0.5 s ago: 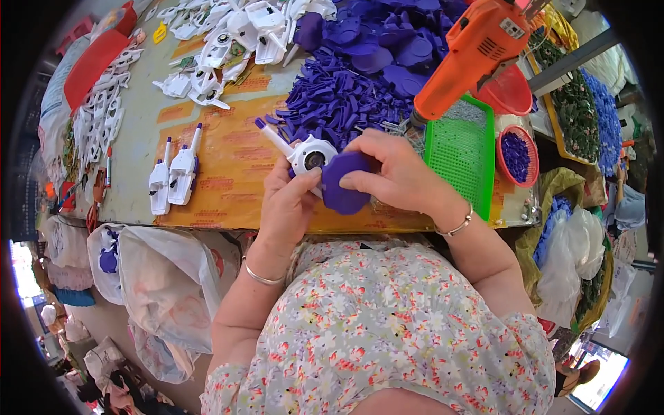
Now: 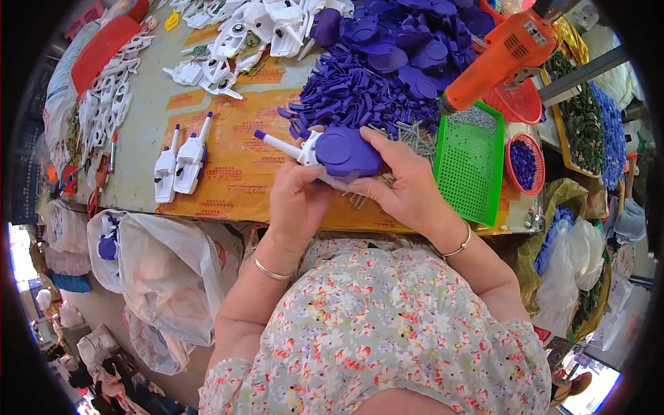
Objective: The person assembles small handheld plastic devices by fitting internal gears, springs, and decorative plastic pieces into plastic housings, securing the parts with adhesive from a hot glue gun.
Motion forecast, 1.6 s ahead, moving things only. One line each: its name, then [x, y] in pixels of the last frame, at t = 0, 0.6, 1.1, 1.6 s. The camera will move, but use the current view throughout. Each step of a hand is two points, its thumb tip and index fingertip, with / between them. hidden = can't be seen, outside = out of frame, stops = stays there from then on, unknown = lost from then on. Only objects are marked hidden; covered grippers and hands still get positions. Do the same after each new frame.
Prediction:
white toy walkie-talkie housing with antenna: [327, 159] [341, 161] [341, 164] [342, 169]
purple plastic cover: [348, 153] [367, 167] [361, 172] [350, 179]
left hand: [318, 171]/[320, 126] [334, 182]/[333, 128] [355, 178]/[338, 131] [338, 197]/[335, 136]
right hand: [358, 181]/[369, 130] [357, 206]/[365, 139] [352, 203]/[357, 148] [361, 196]/[359, 159]

